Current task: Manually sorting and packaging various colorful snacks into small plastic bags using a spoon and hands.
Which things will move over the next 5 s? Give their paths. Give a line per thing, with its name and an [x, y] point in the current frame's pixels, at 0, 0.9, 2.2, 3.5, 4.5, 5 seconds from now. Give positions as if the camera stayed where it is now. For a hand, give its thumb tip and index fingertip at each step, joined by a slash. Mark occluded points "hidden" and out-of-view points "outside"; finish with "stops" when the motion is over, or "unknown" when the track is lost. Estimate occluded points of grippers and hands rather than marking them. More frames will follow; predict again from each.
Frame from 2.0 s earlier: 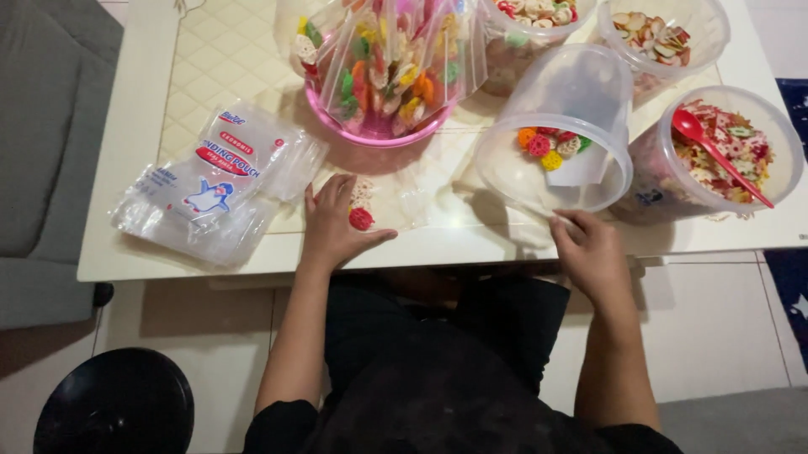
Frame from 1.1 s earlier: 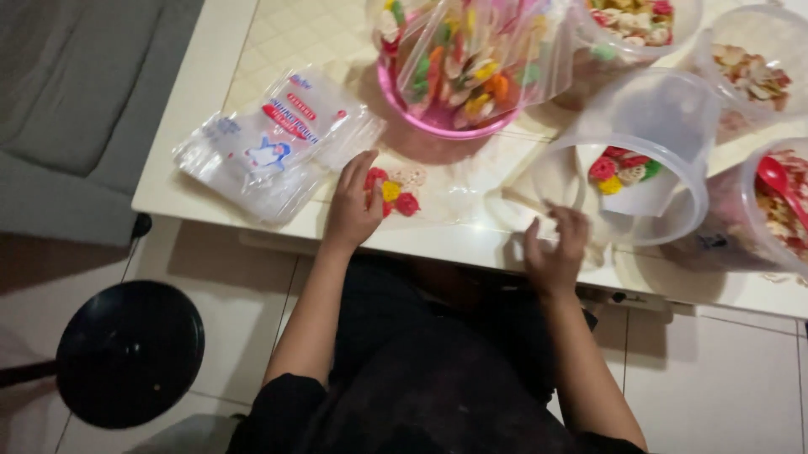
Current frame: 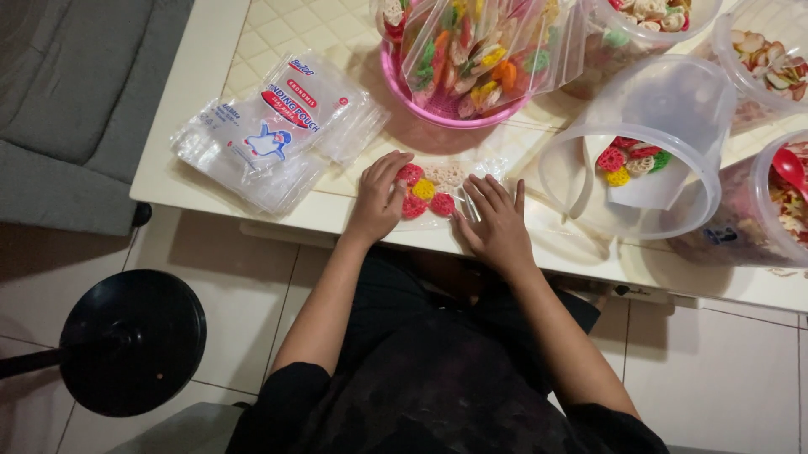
white plastic spoon: [583, 187] [583, 187] [627, 191] [618, 205] [614, 200] [622, 196]
small clear pouch with colorful snacks: [442, 189] [453, 194] [464, 190] stops
yellow wheel-shaped snack: [617, 177] [617, 177] [617, 177] [617, 177] [617, 177] [627, 161]
left hand: [402, 183]/[412, 159] [452, 216]/[432, 157] [481, 248]/[473, 169] [478, 249]/[472, 171] [476, 244]/[469, 163] [475, 243]/[469, 164]
right hand: [453, 216]/[463, 185] [582, 197]/[608, 182] [630, 211]/[627, 215] [621, 218]/[620, 234] [615, 215]/[616, 213] [621, 211]/[623, 210]

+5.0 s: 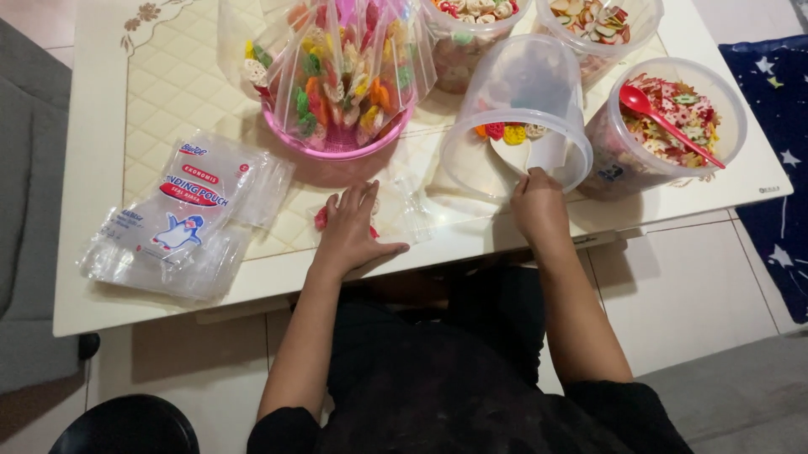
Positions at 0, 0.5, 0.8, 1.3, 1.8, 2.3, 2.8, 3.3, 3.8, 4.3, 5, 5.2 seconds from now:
white plastic spoon: [521, 165] [522, 176] [522, 191] [485, 209] [459, 218] [456, 222] [515, 194] [519, 167] [519, 174] [496, 201] [462, 216] [450, 216]
yellow wheel-shaped snack: [514, 134] [509, 145] [495, 158] [446, 187] [410, 201] [379, 229] stops
red wheel-shaped snack: [495, 130] [495, 130] [495, 130] [495, 130] [495, 130] [495, 130] [495, 130] [500, 138] [494, 142] [449, 174] [411, 205] [393, 217]
left hand: [407, 253]/[376, 184] [406, 255]/[375, 184] [406, 254]/[375, 180] [406, 252]/[382, 184] [410, 253]/[383, 183] [411, 258]/[388, 183] [408, 254]/[380, 182] [409, 256]/[383, 185] [410, 252]/[383, 182] [410, 251]/[382, 181] [414, 255]/[389, 187] [416, 257]/[395, 189]
right hand: [526, 179]/[529, 176] [526, 192]/[529, 189] [528, 204]/[535, 201] [495, 223]/[499, 217] [472, 231]/[475, 219] [469, 235]/[470, 221] [532, 204]/[534, 206] [525, 175]/[527, 180] [526, 187]/[529, 186] [508, 215]/[511, 209] [474, 229]/[477, 218] [460, 227]/[465, 219]

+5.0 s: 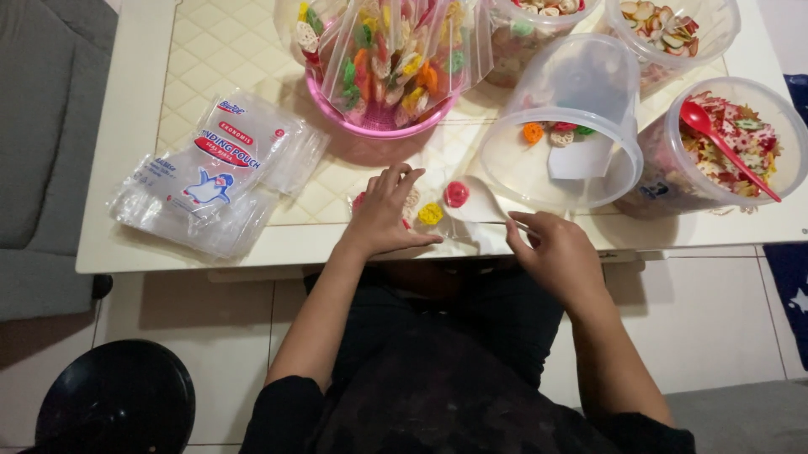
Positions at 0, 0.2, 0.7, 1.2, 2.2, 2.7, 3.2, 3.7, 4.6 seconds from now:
white plastic spoon: [496, 213] [484, 211] [523, 208] [535, 158] [528, 179] [539, 167] [528, 168] [519, 173] [519, 173]
small clear pouch with colorful snacks: [414, 204] [416, 205] [405, 203] [402, 203] [399, 199] [399, 199] [399, 199] [397, 197] [393, 189]
yellow wheel-shaped snack: [431, 214] [431, 214] [431, 214] [431, 214] [431, 214] [431, 214] [431, 214] [431, 214] [393, 170]
red wheel-shaped snack: [456, 194] [434, 204] [417, 194] [417, 194] [417, 194] [417, 194] [417, 194] [417, 194] [400, 183]
left hand: [439, 245]/[424, 173] [441, 248]/[429, 176] [434, 242]/[413, 170] [431, 239]/[406, 170] [431, 225]/[397, 157] [430, 227]/[398, 160] [430, 227]/[396, 160] [429, 225]/[393, 156] [389, 198]/[396, 185]
right hand: [506, 228]/[510, 217] [493, 223]/[497, 216] [533, 222]/[539, 214] [538, 177]/[541, 164] [522, 206]/[522, 193] [525, 193]/[525, 178] [498, 183]/[511, 171] [502, 201]/[513, 190] [387, 206]/[392, 197]

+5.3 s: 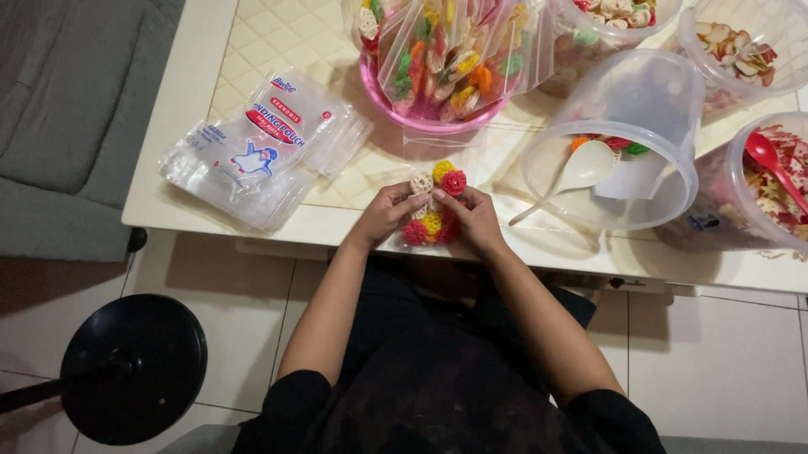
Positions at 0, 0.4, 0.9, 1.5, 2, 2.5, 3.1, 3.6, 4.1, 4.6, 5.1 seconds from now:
yellow wheel-shaped snack: [444, 170] [448, 173] [429, 159] stops
red wheel-shaped snack: [453, 183] [456, 189] [437, 174] stops
left hand: [433, 195]/[441, 187] [430, 196]/[438, 188] [405, 175]/[417, 168] stops
right hand: [427, 192]/[432, 196] [435, 185]/[440, 194] [438, 214]/[433, 187] [437, 196]/[430, 184] [442, 202]/[437, 187] [440, 196]/[434, 185] [443, 198]/[436, 188] [446, 191]/[438, 187] [443, 184]/[432, 182] [443, 193]/[437, 188] [444, 194]/[438, 187]

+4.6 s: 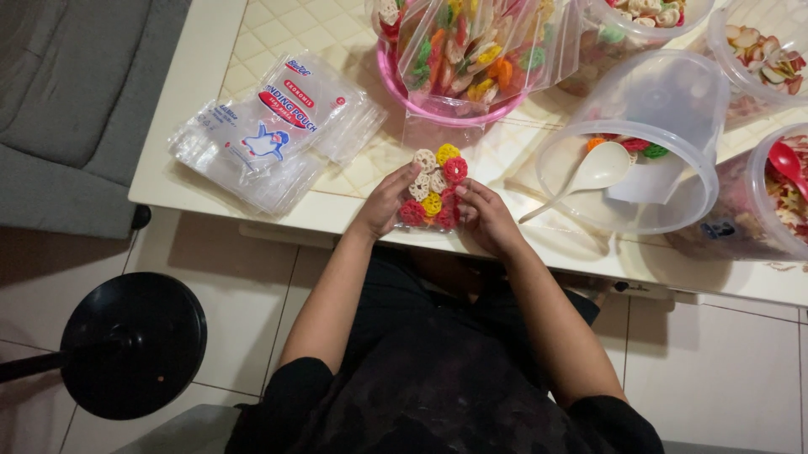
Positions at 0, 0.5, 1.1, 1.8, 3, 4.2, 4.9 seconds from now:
white plastic spoon: [576, 185] [576, 185] [576, 185] [576, 185] [582, 185] [637, 180] [607, 185]
small clear pouch with colorful snacks: [436, 174] [436, 174] [435, 175] [445, 191] [450, 185] stops
yellow wheel-shaped snack: [447, 154] [447, 154] [450, 154] [470, 177] [462, 194] [462, 201] [462, 201]
red wheel-shaped snack: [454, 169] [455, 169] [457, 170] [476, 191] [456, 202] stops
left hand: [416, 166]/[431, 160] [417, 167]/[432, 161] [417, 166]/[430, 163] [436, 175]/[453, 169] [479, 226]/[458, 146] stops
right hand: [455, 187]/[449, 182] [456, 188]/[450, 181] [455, 193]/[451, 185] [457, 181]/[445, 188] [540, 201]/[571, 204] [643, 201]/[643, 193] [614, 199]/[619, 207]

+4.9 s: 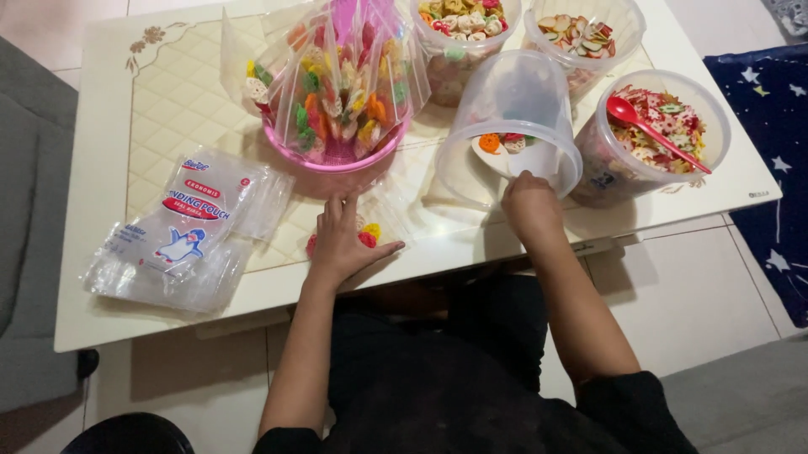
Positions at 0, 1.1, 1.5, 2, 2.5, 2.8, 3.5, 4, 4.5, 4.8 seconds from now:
white plastic spoon: [508, 173] [501, 200] [486, 208] [438, 219] [511, 187] [509, 160] [509, 131] [503, 163] [502, 163] [520, 179]
orange wheel-shaped snack: [490, 143] [468, 172] [449, 182] [395, 220] [385, 222] stops
left hand: [401, 252]/[360, 189] [403, 262]/[364, 190] [402, 258]/[369, 192] [406, 267]/[380, 198] [404, 264]/[371, 195] stops
right hand: [518, 182]/[525, 188] [514, 205]/[519, 210] [498, 216]/[507, 218] [449, 221]/[457, 222] [521, 198]/[527, 206] [517, 170]/[523, 178] [515, 147]/[521, 152] [512, 172]/[520, 176] [512, 172]/[520, 176] [529, 187]/[531, 204]

